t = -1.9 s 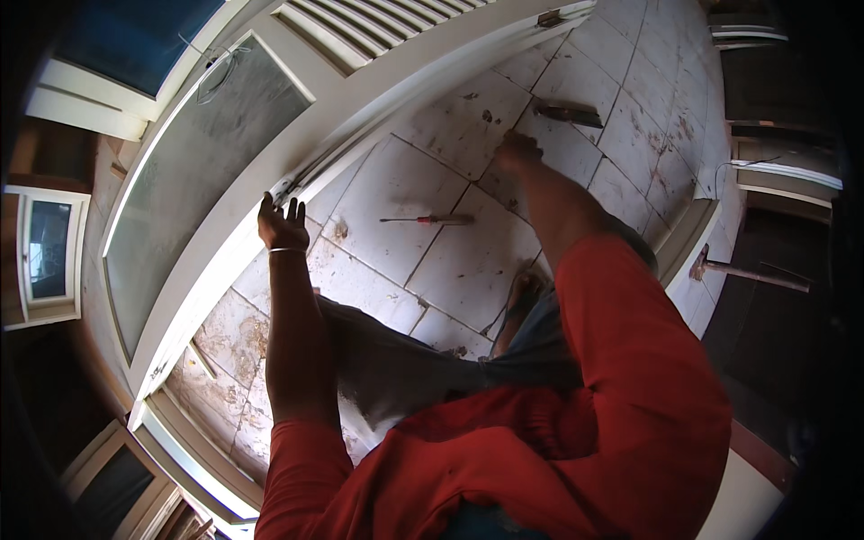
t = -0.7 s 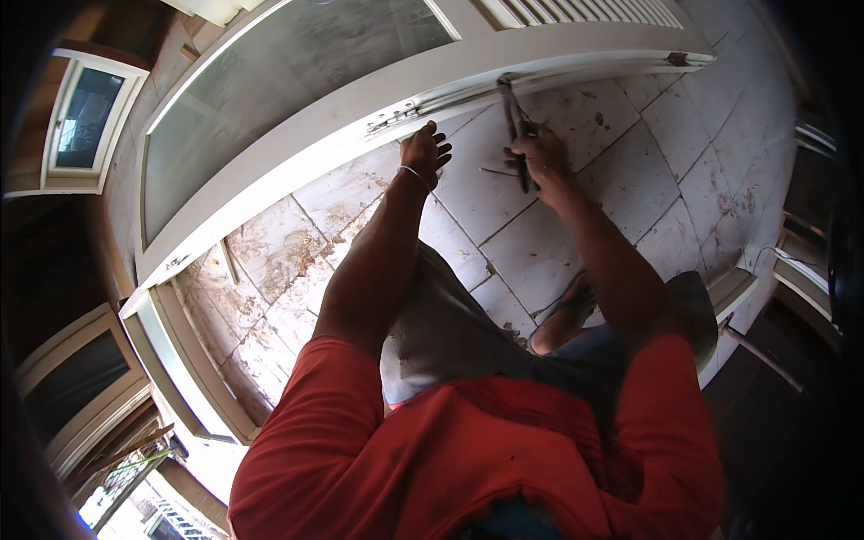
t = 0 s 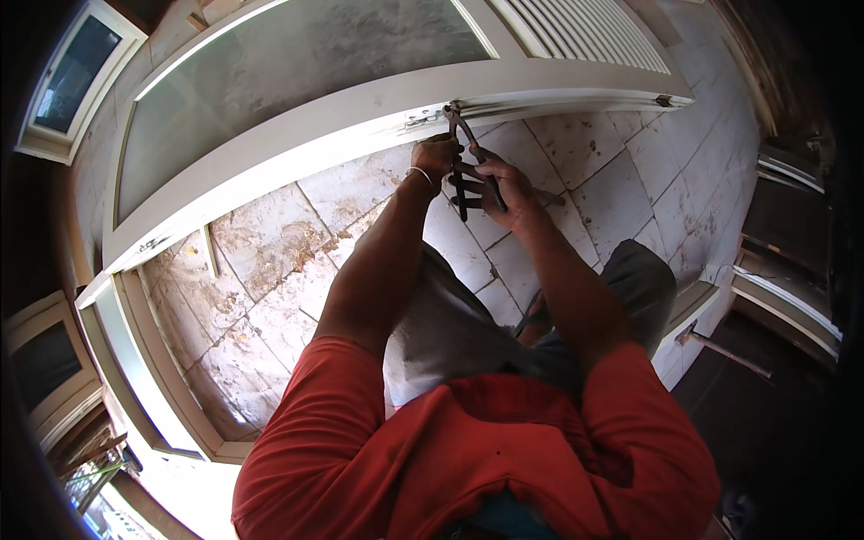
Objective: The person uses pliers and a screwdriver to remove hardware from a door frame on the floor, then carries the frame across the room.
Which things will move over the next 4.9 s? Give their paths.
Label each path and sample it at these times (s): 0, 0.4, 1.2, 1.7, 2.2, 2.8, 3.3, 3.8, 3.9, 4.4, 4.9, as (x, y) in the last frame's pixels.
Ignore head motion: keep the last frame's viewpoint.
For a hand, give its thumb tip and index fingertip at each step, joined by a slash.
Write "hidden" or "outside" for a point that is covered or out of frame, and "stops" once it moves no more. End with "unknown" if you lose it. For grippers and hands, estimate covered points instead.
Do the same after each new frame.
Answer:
dark metal pincer pliers: (467, 157) (462, 156) (440, 168) (455, 167) (462, 159) (470, 139) (459, 160) (465, 180) (452, 175) (443, 162) (508, 158)
left hand: (458, 140)/(461, 141) (438, 130)/(439, 132) (319, 135)/(327, 139) (415, 119)/(416, 125) (441, 137)/(443, 137) (407, 130)/(407, 136) (393, 125)/(390, 124) (389, 110)/(373, 127) (385, 110)/(370, 126) stops
right hand: (479, 167)/(468, 150) (456, 169)/(459, 158) (414, 179)/(427, 164) (461, 182)/(450, 153) (456, 159)/(449, 155) (480, 156)/(479, 140) (460, 173)/(459, 176) (468, 190)/(463, 169) (457, 182)/(447, 162) (427, 165)/(427, 164) (509, 169)/(507, 153)

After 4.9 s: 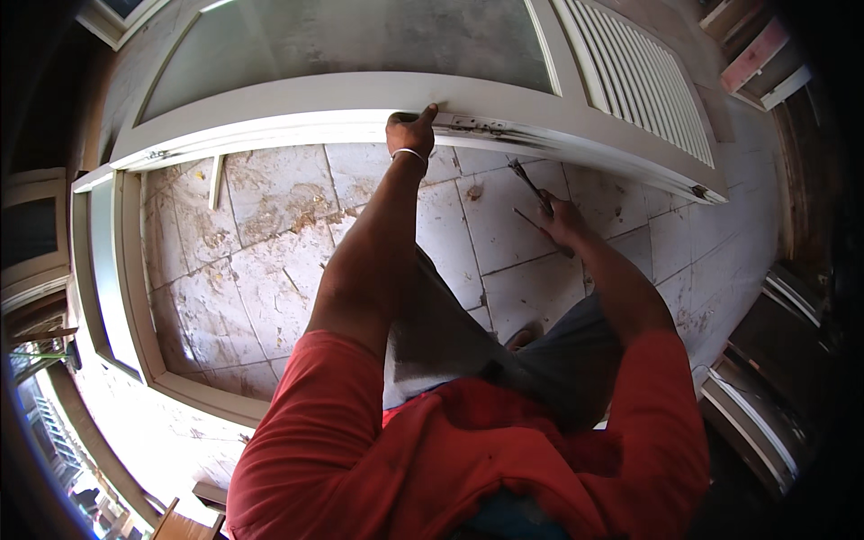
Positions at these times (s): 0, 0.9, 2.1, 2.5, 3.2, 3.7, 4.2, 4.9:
dark metal pincer pliers: (539, 194) (482, 174) (495, 157) (502, 171) (462, 187) (469, 205) (473, 247) (473, 247)
red-handled screwdriver: (543, 231) (543, 231) (543, 231) (543, 231) (543, 231) (543, 231) (541, 242) (364, 202)
left hand: (434, 106)/(416, 118) (449, 106)/(430, 116) (438, 103)/(421, 112) (448, 105)/(427, 112) (422, 110)/(406, 121) (424, 101)/(402, 114) (419, 109)/(399, 131) (374, 156)/(378, 157)
right hand: (535, 205)/(538, 190) (469, 180)/(479, 145) (503, 166)/(503, 148) (506, 180)/(513, 171) (450, 193)/(433, 190) (452, 217)/(458, 204) (530, 247)/(547, 237) (370, 210)/(375, 208)

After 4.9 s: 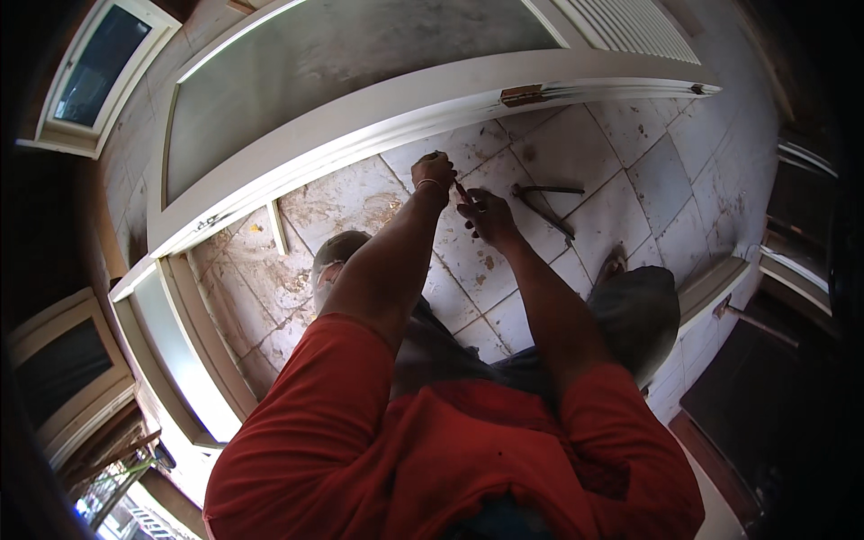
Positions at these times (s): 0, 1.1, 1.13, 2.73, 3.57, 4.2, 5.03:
red-handled screwdriver: (462, 192) (369, 244) (367, 247) (236, 246) (222, 246) stops
left hand: (444, 151)/(446, 151) (272, 152)/(275, 152) (266, 164)/(270, 163) (236, 209)/(246, 211) (236, 213)/(249, 206) (240, 209)/(249, 214) (239, 207)/(252, 204)
right hand: (466, 198)/(465, 196) (371, 254)/(378, 251) (364, 258)/(371, 253) (239, 253)/(246, 247) (228, 254)/(239, 246) (237, 248)/(233, 244) (238, 254)/(239, 250)

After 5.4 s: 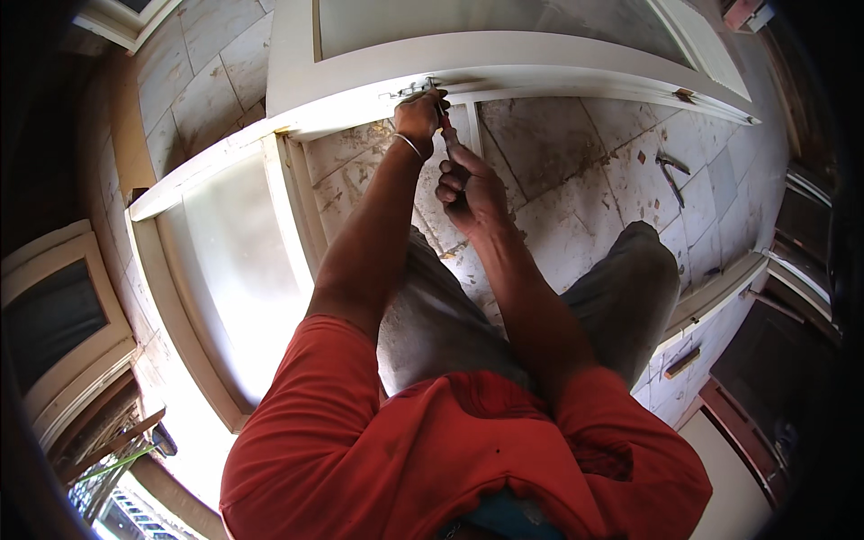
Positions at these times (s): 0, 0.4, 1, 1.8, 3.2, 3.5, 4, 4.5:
red-handled screwdriver: (445, 127) (441, 129) (439, 129) (432, 135) (434, 137) (433, 137) (420, 137) (427, 130)
left hand: (434, 89)/(445, 96) (441, 92)/(442, 104) (440, 94)/(441, 104) (425, 94)/(429, 107) (427, 103)/(424, 112) (426, 101)/(424, 109) (422, 100)/(421, 107) (424, 93)/(428, 101)
right hand: (458, 150)/(452, 144) (454, 148)/(442, 150) (439, 150)/(441, 150) (449, 148)/(435, 148) (448, 149)/(440, 151) (443, 149)/(438, 151) (429, 144)/(420, 146) (430, 148)/(438, 142)

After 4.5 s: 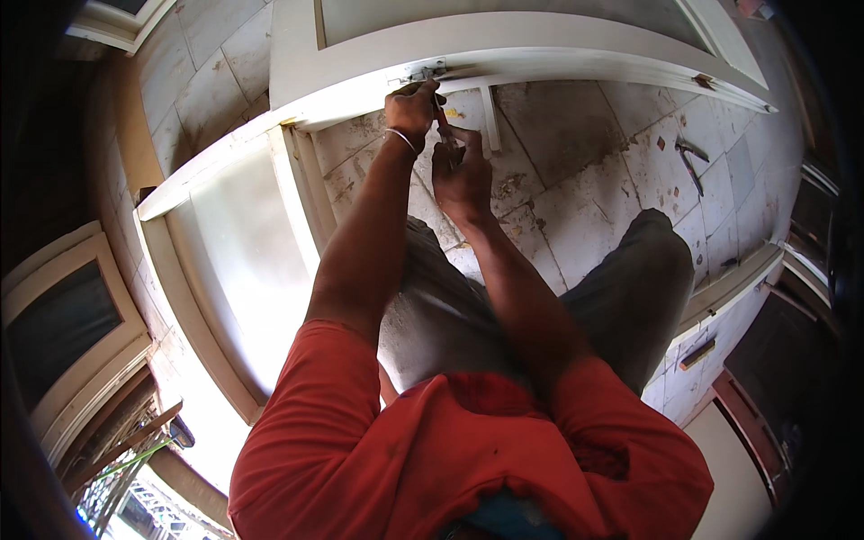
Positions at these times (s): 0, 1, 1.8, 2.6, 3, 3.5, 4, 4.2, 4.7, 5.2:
red-handled screwdriver: (441, 120) (448, 118) (443, 121) (435, 122) (436, 124) (423, 125) (427, 126) (428, 124) (422, 125) (427, 120)
left hand: (437, 81)/(442, 89) (436, 83)/(444, 89) (432, 86)/(438, 91) (411, 88)/(421, 88) (414, 86)/(425, 88) (409, 87)/(417, 87) (417, 84)/(423, 90) (417, 83)/(423, 90) (409, 85)/(418, 87) (416, 88)/(426, 92)
right hand: (445, 139)/(454, 132) (455, 142)/(456, 139) (452, 139)/(450, 145) (449, 138)/(448, 140) (445, 142)/(447, 139) (426, 142)/(430, 134) (434, 144)/(435, 142) (434, 141)/(434, 138) (436, 143)/(423, 139) (428, 140)/(431, 130)

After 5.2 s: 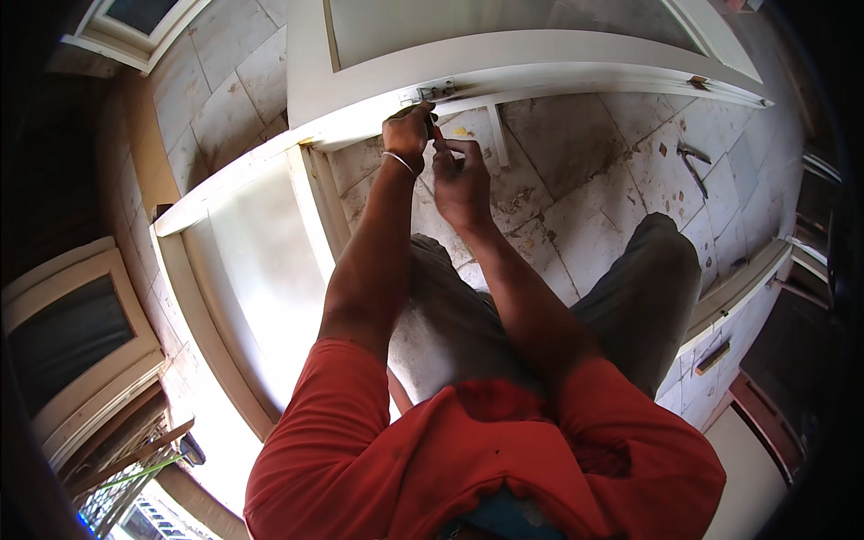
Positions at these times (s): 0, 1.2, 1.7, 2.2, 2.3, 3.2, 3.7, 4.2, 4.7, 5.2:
red-handled screwdriver: (436, 134) (444, 132) (440, 135) (437, 139) (442, 132) (421, 140) (420, 138) (413, 140) (418, 141) (410, 144)
left hand: (424, 104)/(434, 107) (430, 103)/(438, 104) (430, 103)/(434, 109) (422, 102)/(432, 106) (423, 101)/(433, 104) (403, 107)/(417, 106) (409, 109)/(417, 106) (407, 109)/(414, 108) (405, 107)/(415, 108) (409, 116)/(416, 114)
right hand: (438, 152)/(441, 143) (447, 162)/(463, 153) (449, 158)/(455, 152) (447, 152)/(443, 154) (444, 157)/(453, 153) (440, 144)/(424, 148) (435, 150)/(424, 152) (416, 150)/(422, 150) (430, 155)/(424, 153) (420, 157)/(425, 160)

